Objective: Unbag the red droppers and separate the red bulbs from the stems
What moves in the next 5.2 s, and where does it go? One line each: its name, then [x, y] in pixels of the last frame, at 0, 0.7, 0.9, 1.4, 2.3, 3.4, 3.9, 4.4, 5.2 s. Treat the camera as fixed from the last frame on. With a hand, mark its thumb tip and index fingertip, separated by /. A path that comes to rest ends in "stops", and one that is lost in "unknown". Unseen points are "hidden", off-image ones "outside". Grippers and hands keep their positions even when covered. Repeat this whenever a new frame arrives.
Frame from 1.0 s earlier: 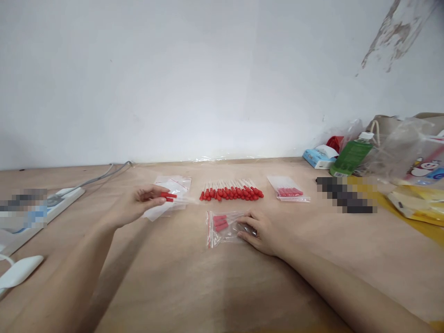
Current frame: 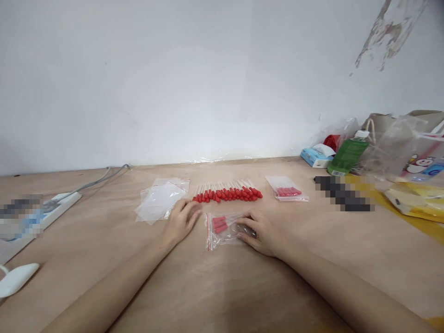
pair of red droppers: [225, 228] [225, 228] [225, 228] [225, 228] [225, 228] [216, 232] [207, 233] [163, 203] [196, 195]
left hand: [199, 211]/[199, 204] [216, 233]/[216, 233] [215, 235]/[218, 232] [213, 234]/[212, 236] [217, 239]/[215, 235] [210, 230]/[212, 230] [208, 236]/[208, 231] [157, 206]/[157, 198] [203, 200]/[202, 187]
right hand: [241, 235]/[236, 225] [241, 241]/[233, 225] [240, 240]/[232, 225] [240, 239]/[232, 224] [241, 239]/[233, 225] [239, 247]/[230, 221] stops

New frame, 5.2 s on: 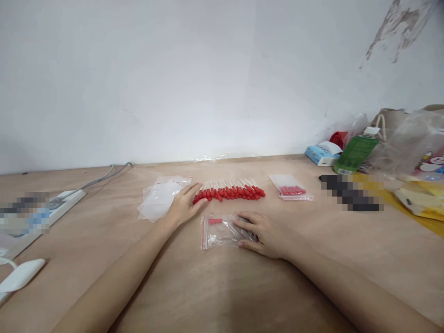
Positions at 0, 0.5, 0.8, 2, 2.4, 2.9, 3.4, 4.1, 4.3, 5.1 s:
clear zip bag: [227, 231] [227, 231] [227, 232] [227, 236] [226, 238] [180, 187] [166, 194] stops
clear zip bag: [290, 186] [290, 186] [290, 186] [290, 186] [290, 186] [290, 186] [287, 185] [235, 220] [225, 254] [217, 247]
red dropper: [222, 221] [221, 226] [216, 224] [195, 198] [195, 198] [195, 198] [195, 198] hidden hidden hidden
left hand: [205, 199]/[203, 185] [211, 228]/[211, 223] [205, 224]/[205, 224] [216, 245]/[225, 223] [212, 235]/[214, 219] [175, 197]/[170, 198] [155, 199]/[144, 189] [198, 219]/[198, 206] [220, 249]/[225, 223] [218, 231]/[225, 219]

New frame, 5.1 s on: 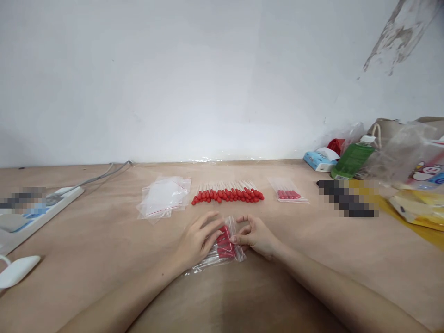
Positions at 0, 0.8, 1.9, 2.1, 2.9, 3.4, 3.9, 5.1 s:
clear zip bag: [216, 248] [211, 256] [209, 263] [211, 257] [219, 242] [224, 242] [218, 238] [217, 236]
pair of red droppers: hidden hidden hidden hidden [225, 237] [236, 223] [275, 179] [259, 193]
left hand: [217, 232]/[224, 221] [224, 247]/[230, 242] [222, 246]/[223, 246] [215, 239]/[224, 236] [219, 258]/[224, 229] [218, 256]/[224, 228] [213, 251]/[221, 230] [212, 246]/[219, 224]
right hand: [229, 239]/[237, 222] [228, 249]/[222, 219] [227, 239]/[230, 241] [235, 237]/[231, 236] [232, 242]/[234, 234] [242, 223]/[242, 222] [282, 182]/[282, 178] [233, 244]/[230, 236]

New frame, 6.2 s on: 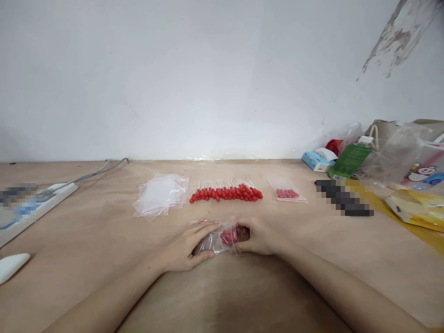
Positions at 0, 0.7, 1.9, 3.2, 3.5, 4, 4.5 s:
clear zip bag: [217, 238] [222, 235] [224, 236] [223, 236] [219, 237] [215, 239] [170, 184]
clear zip bag: [286, 190] [286, 190] [286, 190] [286, 190] [286, 190] [286, 189] [291, 170]
pair of red droppers: [225, 237] [241, 218] [264, 191] [265, 192] hidden hidden hidden
red dropper: hidden [225, 236] [225, 236] [280, 178] [261, 190] [265, 192] [265, 192]
left hand: [212, 254]/[221, 226] [212, 253]/[222, 229] [213, 253]/[223, 228] [213, 250]/[222, 230] [204, 222]/[203, 220] [203, 229]/[201, 221] [154, 189]/[147, 187]
right hand: [236, 250]/[233, 238] [249, 218]/[248, 212] [268, 195]/[262, 190] [286, 181]/[288, 180] [262, 190]/[263, 189] [286, 190]/[299, 194] [295, 175]/[300, 175]

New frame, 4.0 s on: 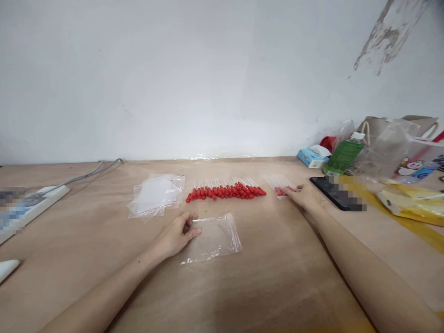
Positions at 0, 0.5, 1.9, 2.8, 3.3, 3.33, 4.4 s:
clear zip bag: [212, 238] [165, 184] [160, 193] stops
clear zip bag: [281, 186] [285, 167] [212, 248] [209, 252] [208, 251] [208, 252] [214, 258]
left hand: [199, 228]/[198, 221] [149, 190]/[142, 188] [223, 229]/[235, 220] [222, 233]/[237, 234] [227, 236]/[232, 240] [227, 236]/[231, 240] [225, 235]/[226, 237]
right hand: [282, 188]/[295, 191] [290, 173]/[294, 173] [230, 234]/[229, 210] [228, 244]/[227, 219] [227, 243]/[227, 218] [227, 243]/[227, 218] [232, 232]/[235, 217]

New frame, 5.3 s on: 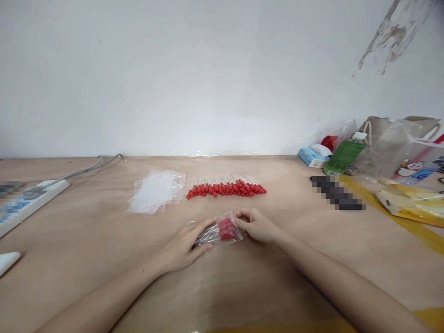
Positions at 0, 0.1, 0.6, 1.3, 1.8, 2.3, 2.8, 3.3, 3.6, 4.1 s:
red dropper: [221, 223] [221, 223] [233, 219] [278, 173] [260, 187] stops
red dropper: hidden hidden [233, 217] [279, 170] [260, 185] [263, 186] [263, 185] [266, 183] [272, 177] [272, 174]
left hand: [210, 245]/[217, 219] [210, 244]/[217, 218] [210, 242]/[217, 220] [209, 245]/[215, 229] [210, 244]/[217, 228] [209, 243]/[217, 228] [209, 243]/[217, 228] [209, 242]/[214, 221] [210, 243]/[215, 223] [210, 245]/[215, 227]
right hand: [228, 221]/[227, 225] [229, 221]/[228, 223] [233, 225]/[237, 216] [286, 173]/[289, 170] [264, 188]/[261, 181] [264, 188]/[260, 184] [265, 188]/[265, 185] [274, 181]/[269, 181] [273, 187]/[272, 182] [275, 174]/[274, 171]

